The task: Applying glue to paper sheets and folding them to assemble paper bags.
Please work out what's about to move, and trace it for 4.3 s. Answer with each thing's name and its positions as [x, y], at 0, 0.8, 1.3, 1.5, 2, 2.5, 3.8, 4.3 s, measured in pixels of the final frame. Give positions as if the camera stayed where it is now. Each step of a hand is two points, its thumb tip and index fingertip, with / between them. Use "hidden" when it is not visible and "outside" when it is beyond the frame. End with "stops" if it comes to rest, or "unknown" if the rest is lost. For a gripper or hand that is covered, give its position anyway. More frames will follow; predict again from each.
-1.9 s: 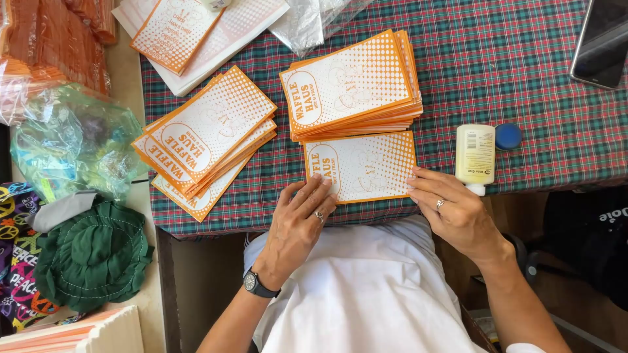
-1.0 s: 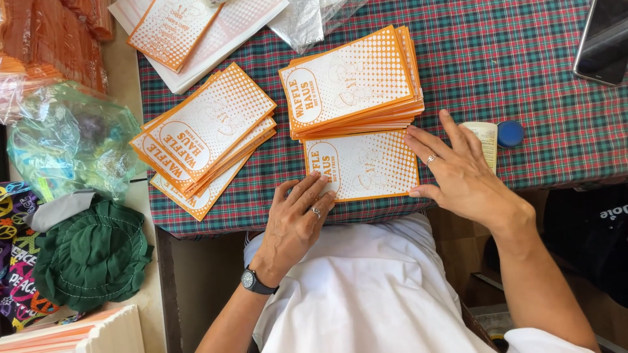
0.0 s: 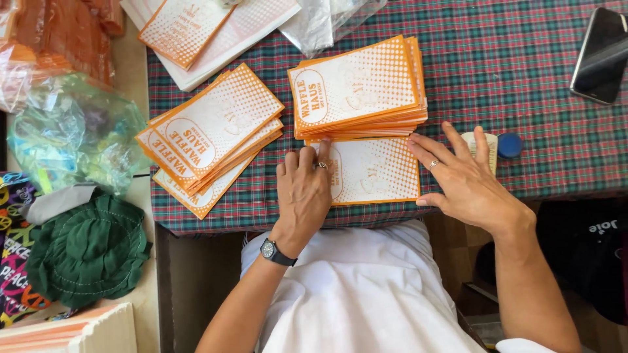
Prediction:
orange and white paper bag: [362, 171] [353, 201] [202, 121] stops
orange and white paper bag: [353, 83] [352, 81] [362, 144] [357, 175] [358, 169] stops
left hand: [329, 163]/[325, 138] [348, 217]/[371, 191] [243, 148]/[216, 118] [322, 192]/[312, 176] [340, 195]/[341, 194] [389, 234]/[399, 226] [392, 176]/[382, 159] [405, 199]/[385, 162]
right hand: [423, 202]/[410, 147] [400, 132]/[400, 101] [392, 176]/[379, 171] [384, 205]/[376, 196] [450, 191]/[427, 188] [413, 176]/[377, 167] [410, 206]/[409, 204] [413, 192]/[413, 185]

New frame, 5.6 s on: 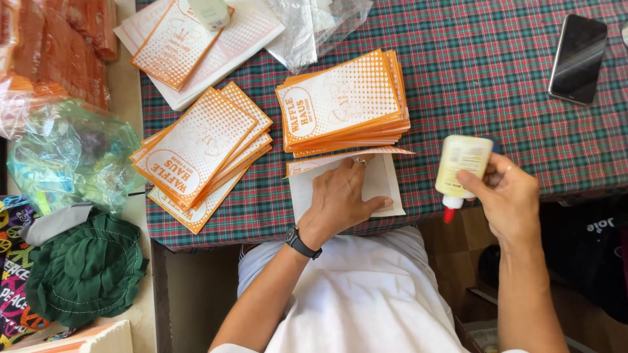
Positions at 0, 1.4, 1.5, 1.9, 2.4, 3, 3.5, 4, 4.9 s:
glue bottle with red nozzle: [462, 172] [461, 192] [476, 189] [458, 193] [399, 205] [408, 187] [451, 171] stops
left hand: [389, 200]/[373, 154] [380, 223]/[367, 155] [381, 219]/[367, 151] [378, 206]/[369, 152] [356, 178]/[353, 184] [357, 175]/[369, 164] [338, 230]/[334, 231] [319, 218]/[322, 211] [314, 213]/[316, 201]
right hand: [459, 174]/[470, 155] [455, 205]/[474, 184] [473, 202]/[497, 181] [453, 205]/[474, 188] [394, 215]/[411, 198] [411, 200]/[420, 170] [461, 161]/[471, 155] [395, 203]/[389, 204] [397, 203]/[390, 205]

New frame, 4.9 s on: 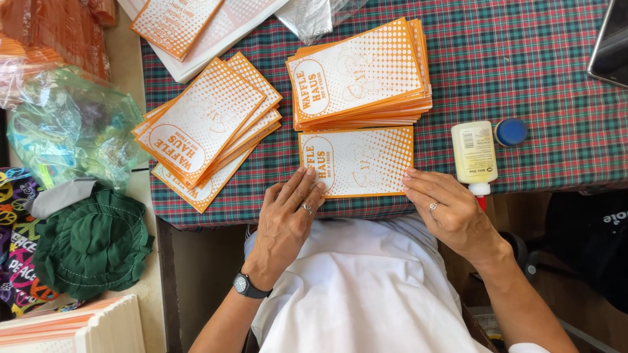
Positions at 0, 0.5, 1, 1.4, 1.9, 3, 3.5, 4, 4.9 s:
orange and white paper bag: [356, 163] [355, 163] [355, 162] [357, 163] [353, 161] [345, 181] [204, 105] [200, 115] [200, 115]
orange and white paper bag: [355, 71] [355, 71] [355, 71] [355, 71] [355, 71] [355, 71] [353, 77] [360, 172] [368, 165]
left hand: [322, 198]/[324, 185] [322, 198]/[321, 189] [322, 196]/[321, 185] [320, 194]/[321, 187] [402, 171]/[389, 128] [348, 206]/[364, 178] [211, 133]/[208, 97] [346, 211]/[347, 195] [379, 231]/[385, 229]
right hand: [410, 190]/[403, 192] [407, 194]/[401, 187] [408, 185]/[403, 186] [406, 193]/[403, 140] [409, 193]/[401, 139] [395, 193]/[398, 166] [384, 108]/[371, 97] [389, 213]/[384, 187] [426, 177]/[402, 178]

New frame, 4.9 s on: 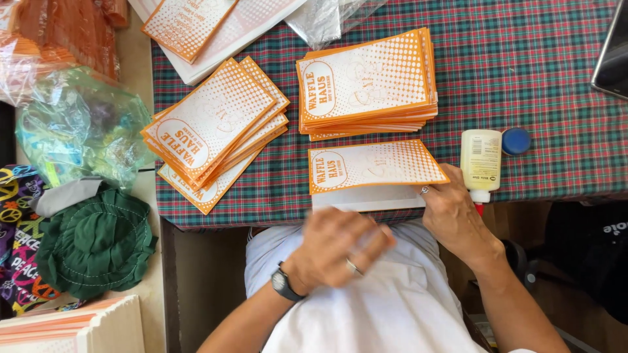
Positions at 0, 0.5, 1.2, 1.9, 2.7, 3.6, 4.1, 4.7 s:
glue bottle with red nozzle: [481, 165] [481, 165] [481, 165] [484, 168] [475, 159] [482, 192] [490, 195] [421, 203]
left hand: [385, 238]/[392, 236] [378, 188]/[392, 185] [407, 210]/[412, 171] [416, 202]/[409, 168] [403, 204]/[395, 146] [402, 224]/[395, 147] [399, 204]/[392, 150] [386, 171]/[388, 165]
right hand: [432, 185]/[408, 186] [441, 197]/[420, 183] [432, 200]/[422, 197] [488, 167]/[504, 162] [455, 170]/[483, 151] [466, 205]/[484, 187] [475, 206]/[497, 190] [408, 213]/[427, 198]

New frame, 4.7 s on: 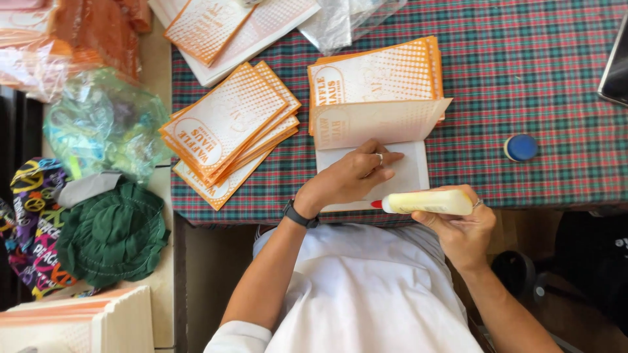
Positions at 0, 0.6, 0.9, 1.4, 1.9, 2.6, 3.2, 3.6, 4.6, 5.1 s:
orange and white paper bag: [374, 164] [372, 161] [373, 170] [382, 173] [378, 173] [376, 174] stops
glue bottle with red nozzle: [427, 202] [449, 175] [493, 170] [492, 165] stops
left hand: [394, 169]/[395, 164] [392, 166]/[403, 163] [404, 223]/[411, 213] [349, 216]/[352, 212] [343, 206]/[352, 199] [340, 208]/[347, 202] [343, 217]/[346, 199] [344, 213]/[344, 204] [375, 202]/[335, 143] [379, 234]/[361, 157]
right hand: [414, 211]/[433, 197] [443, 190]/[455, 164] [494, 170]/[511, 151] [444, 198]/[443, 195] [430, 201]/[425, 201] [425, 204]/[421, 204] [423, 198]/[425, 195] [428, 204]/[422, 151] [430, 208]/[419, 148] [423, 184]/[433, 164]

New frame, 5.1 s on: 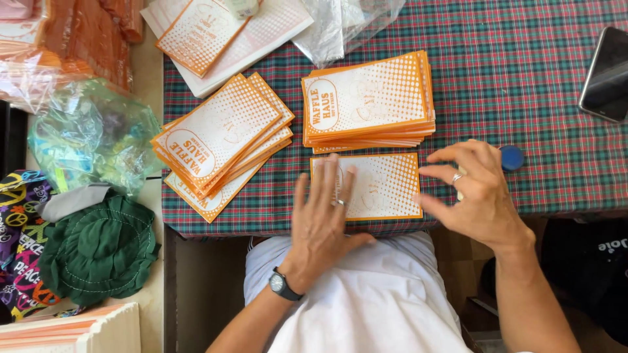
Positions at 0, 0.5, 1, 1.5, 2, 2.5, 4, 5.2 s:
orange and white paper bag: [366, 187] [230, 115] [218, 128] stops
orange and white paper bag: [365, 94] [365, 116] [361, 188] [364, 183] [364, 185] [360, 185] [362, 187] [360, 179]
glue bottle with red nozzle: [480, 174] [480, 174] [480, 174] [480, 174] [480, 174] [480, 174] [480, 174] [464, 151]
left hand: [372, 243]/[352, 168] [201, 154]/[211, 113] [359, 229]/[360, 203] [350, 206]/[352, 205] [403, 235]/[416, 226] [395, 185]/[405, 176] [405, 228]/[411, 172] [396, 227]/[392, 153]
right hand: [414, 193]/[423, 174] [401, 142]/[390, 137] [410, 217]/[403, 190] [453, 205]/[430, 192] [422, 190]/[390, 164] [419, 216]/[413, 202] [428, 218]/[449, 187] [446, 157]/[465, 140]

